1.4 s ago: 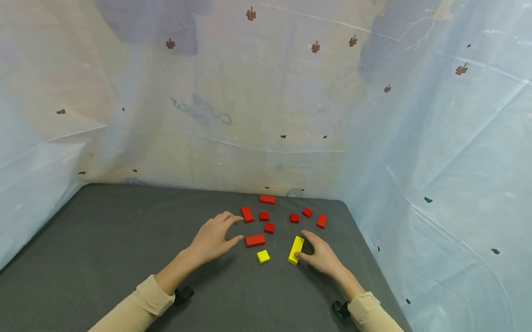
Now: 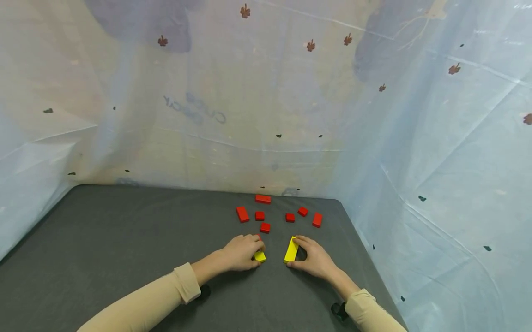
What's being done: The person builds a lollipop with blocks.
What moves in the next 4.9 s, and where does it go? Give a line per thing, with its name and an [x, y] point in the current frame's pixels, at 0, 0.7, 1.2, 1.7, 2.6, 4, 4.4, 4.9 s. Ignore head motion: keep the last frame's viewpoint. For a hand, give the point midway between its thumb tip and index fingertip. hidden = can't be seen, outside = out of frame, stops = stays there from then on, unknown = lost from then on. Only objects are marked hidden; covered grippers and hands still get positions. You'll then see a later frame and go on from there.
long yellow block: [292, 250] [271, 243] [236, 247] [210, 266] [200, 274] stops
small yellow square block: [259, 256] [241, 241] [213, 229] [204, 231] [207, 237] [206, 249] stops
left hand: [258, 260] [240, 244] [212, 232] [202, 234] [206, 239] [204, 249] stops
right hand: [286, 252] [266, 246] [231, 250] [202, 268] [194, 278] [196, 284] stops

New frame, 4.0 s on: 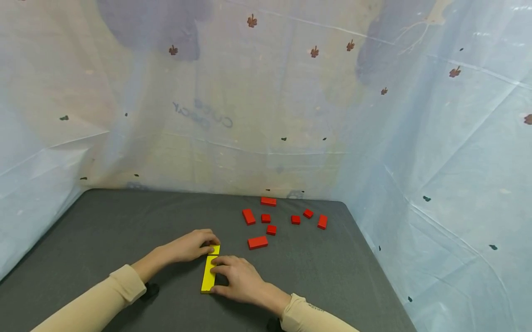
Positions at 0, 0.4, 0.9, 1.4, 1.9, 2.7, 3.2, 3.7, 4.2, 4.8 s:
red rectangular block: [258, 243] [258, 243] [258, 243] [258, 243] [258, 243] [257, 243] [254, 242] [235, 235] [219, 239] [216, 241]
left hand: [212, 250] [212, 252] [211, 252] [207, 252] [208, 277] [208, 279] unknown
right hand: [205, 284] [205, 284] [205, 284] [232, 254] [255, 243] [256, 244] [253, 243] [233, 237] [219, 239] [215, 243]

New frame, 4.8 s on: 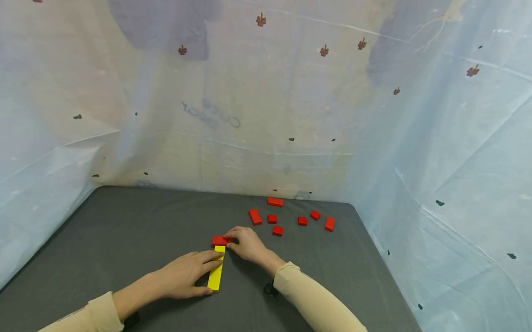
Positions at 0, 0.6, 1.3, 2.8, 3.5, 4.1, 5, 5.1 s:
small red square block: [278, 231] [278, 231] [278, 231] [274, 230] [251, 227] [232, 229] [217, 231] [217, 231]
right hand: [221, 242] [220, 244] [240, 232] [272, 231] [249, 228] [229, 229] [214, 232] [214, 232]

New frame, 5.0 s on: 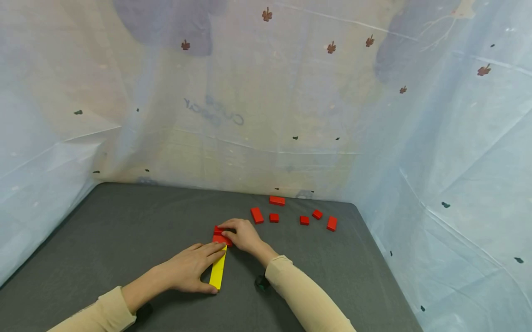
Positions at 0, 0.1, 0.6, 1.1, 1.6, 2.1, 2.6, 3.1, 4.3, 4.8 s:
small red square block: [274, 218] [274, 218] [274, 218] [274, 218] [274, 218] [274, 218] [274, 217] [274, 218] [259, 218] [242, 225]
right hand: [216, 230] [216, 231] [216, 233] [216, 233] [234, 223] [263, 214] [272, 216] [272, 219] [259, 218] [240, 226]

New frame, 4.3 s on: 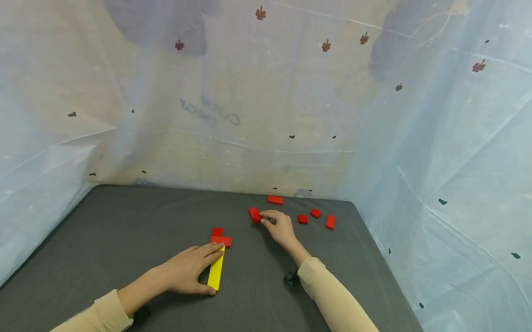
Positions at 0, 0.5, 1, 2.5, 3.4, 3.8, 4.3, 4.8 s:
small red square block: [257, 218] [239, 225] [230, 229] [227, 232] stops
red rectangular block: [254, 212] [254, 212] [254, 212] [254, 212] [254, 212] [254, 216] [254, 217] [244, 217]
right hand: [256, 218] [238, 226] [229, 230] [228, 232] [249, 217] [251, 217] [250, 219] [239, 218]

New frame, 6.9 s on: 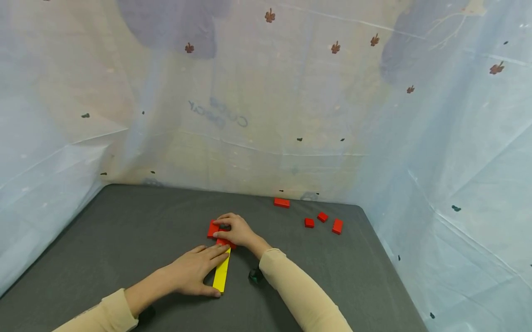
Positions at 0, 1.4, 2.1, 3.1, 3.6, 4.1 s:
right hand: [210, 229] [212, 225] [236, 217] [322, 219] [334, 225] [333, 226]

